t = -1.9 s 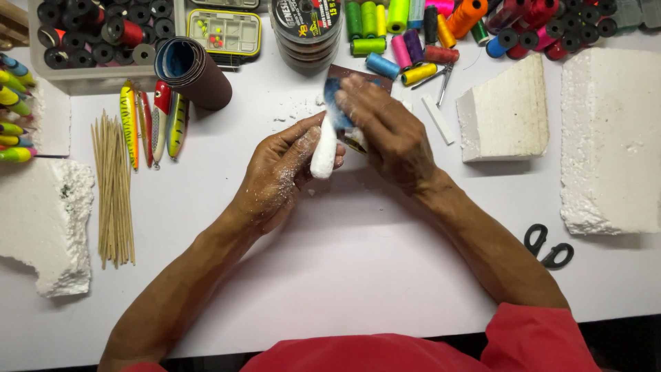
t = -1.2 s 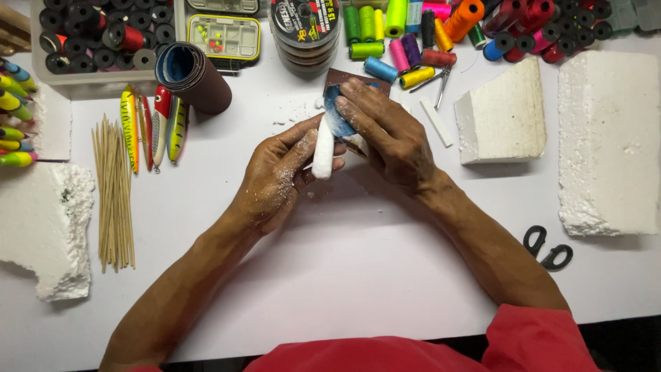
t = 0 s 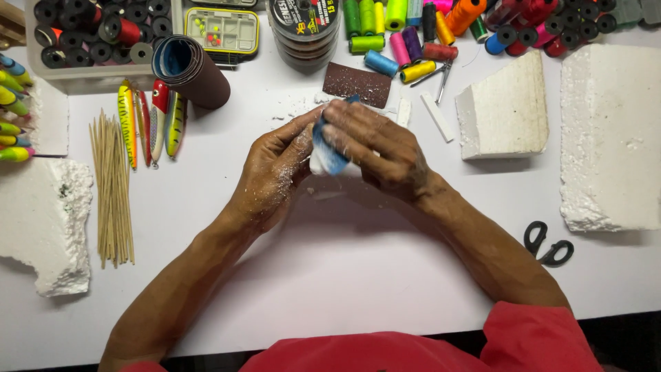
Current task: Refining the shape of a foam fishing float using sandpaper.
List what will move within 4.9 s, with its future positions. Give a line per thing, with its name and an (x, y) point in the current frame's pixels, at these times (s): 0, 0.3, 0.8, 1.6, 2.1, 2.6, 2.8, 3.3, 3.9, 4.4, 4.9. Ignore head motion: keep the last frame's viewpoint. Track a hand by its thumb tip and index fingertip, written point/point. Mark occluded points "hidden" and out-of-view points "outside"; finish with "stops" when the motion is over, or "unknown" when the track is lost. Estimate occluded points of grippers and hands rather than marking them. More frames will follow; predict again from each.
white foam float: (318, 150) (319, 134) (325, 148) (325, 137) (331, 134) (323, 131) (326, 140) (324, 153) (322, 156) (323, 146) (321, 151)
blue-backed sandpaper piece: (334, 139) (330, 145) (343, 105) (357, 95) (341, 109) (343, 106) (342, 103) (332, 126) (338, 135) (346, 91) (339, 127)
left hand: (317, 127)/(332, 104) (318, 127)/(333, 105) (318, 137)/(332, 117) (316, 129)/(324, 95) (275, 118)/(290, 120) (315, 144)/(319, 119) (312, 132)/(331, 104) (314, 143)/(335, 127) (313, 134)/(336, 123) (313, 135)/(335, 108) (309, 139)/(336, 119)
right hand: (345, 145)/(321, 131) (343, 154)/(315, 140) (354, 118)/(334, 97) (373, 109)/(360, 80) (342, 150)/(335, 121) (351, 121)/(342, 84) (371, 120)/(357, 98) (346, 136)/(326, 126) (346, 149)/(331, 135) (366, 110)/(351, 91) (350, 146)/(333, 127)

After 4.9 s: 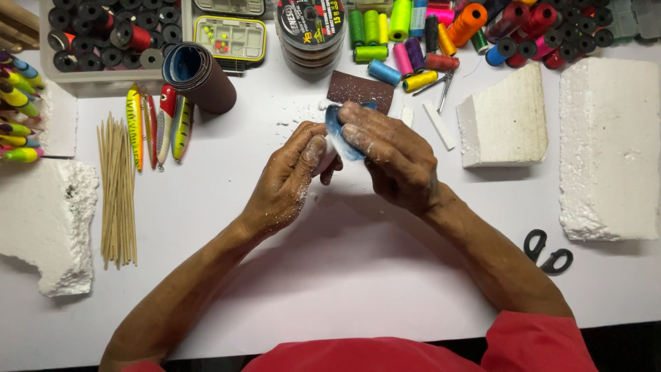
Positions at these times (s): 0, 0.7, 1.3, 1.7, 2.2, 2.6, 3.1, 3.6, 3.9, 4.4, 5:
white foam float: (325, 155) (323, 149) (324, 151) (328, 146) (320, 145) (321, 143) (317, 143) (331, 146) (335, 155) (334, 158) (335, 162)
blue-backed sandpaper piece: (344, 132) (345, 124) (347, 122) (357, 111) (344, 132) (347, 109) (343, 134) (357, 103) (358, 109) (358, 132) (362, 127)
left hand: (314, 143)/(341, 124) (311, 137)/(342, 126) (314, 140)/(346, 132) (314, 141)/(341, 130) (330, 150)/(334, 126) (327, 150)/(326, 126) (328, 153)/(326, 124) (329, 149)/(335, 126) (320, 146)/(340, 132) (321, 145)/(341, 130) (324, 149)/(344, 134)
right hand: (354, 150)/(339, 131) (353, 142)/(338, 121) (356, 135)/(337, 118) (373, 128)/(355, 105) (353, 144)/(333, 126) (362, 122)/(345, 106) (353, 145)/(333, 128) (373, 119)/(354, 100) (370, 121)/(353, 99) (368, 147)/(347, 126) (370, 142)/(349, 119)

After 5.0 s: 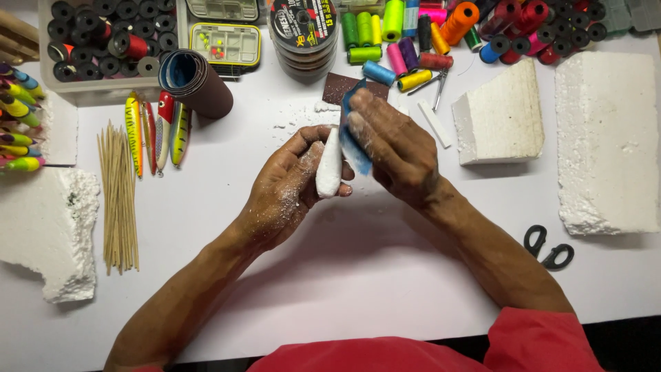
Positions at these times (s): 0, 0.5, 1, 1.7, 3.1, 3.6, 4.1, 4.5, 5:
white foam float: (329, 164) (326, 156) (325, 144) (327, 141) (314, 141) (320, 140) (319, 139) (319, 141) (314, 137)
blue-backed sandpaper piece: (354, 129) (370, 96) (345, 127) (331, 147) (337, 120) (343, 116) (350, 121) (347, 128) (329, 151)
left hand: (318, 151)/(338, 137) (313, 147)/(338, 127) (321, 153)/(311, 132) (301, 137)/(310, 104) (297, 128)/(324, 122) (304, 139)/(328, 140) (296, 137)/(316, 126) (298, 133)/(306, 112) (304, 134)/(323, 114)
right hand: (363, 143)/(341, 121) (377, 113)/(409, 77) (331, 167)/(336, 135) (338, 155)/(323, 143) (350, 149)/(331, 116) (356, 131)/(335, 113) (358, 133)/(340, 111) (357, 143)/(335, 121) (342, 169)/(317, 153)

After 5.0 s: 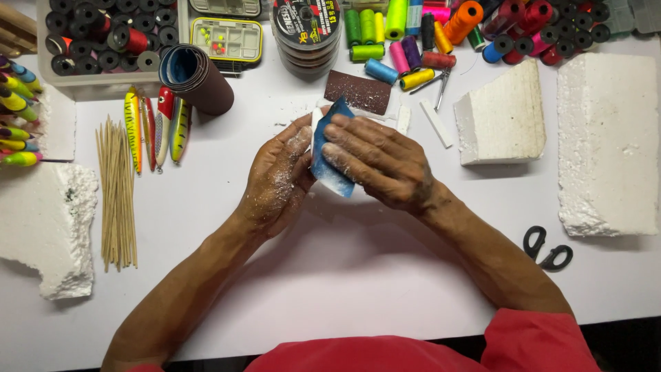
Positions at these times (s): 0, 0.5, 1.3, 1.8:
white foam float: (317, 134) (326, 147) (323, 129) (328, 140)
blue-backed sandpaper piece: (333, 149) (346, 114) (341, 146) (352, 130)
left hand: (307, 131)/(326, 111) (315, 138)/(332, 119) (325, 141)/(344, 117) (318, 137)/(339, 122)
right hand: (346, 167)/(320, 151) (358, 126)/(338, 105) (354, 164)/(326, 146) (361, 146)/(338, 135)

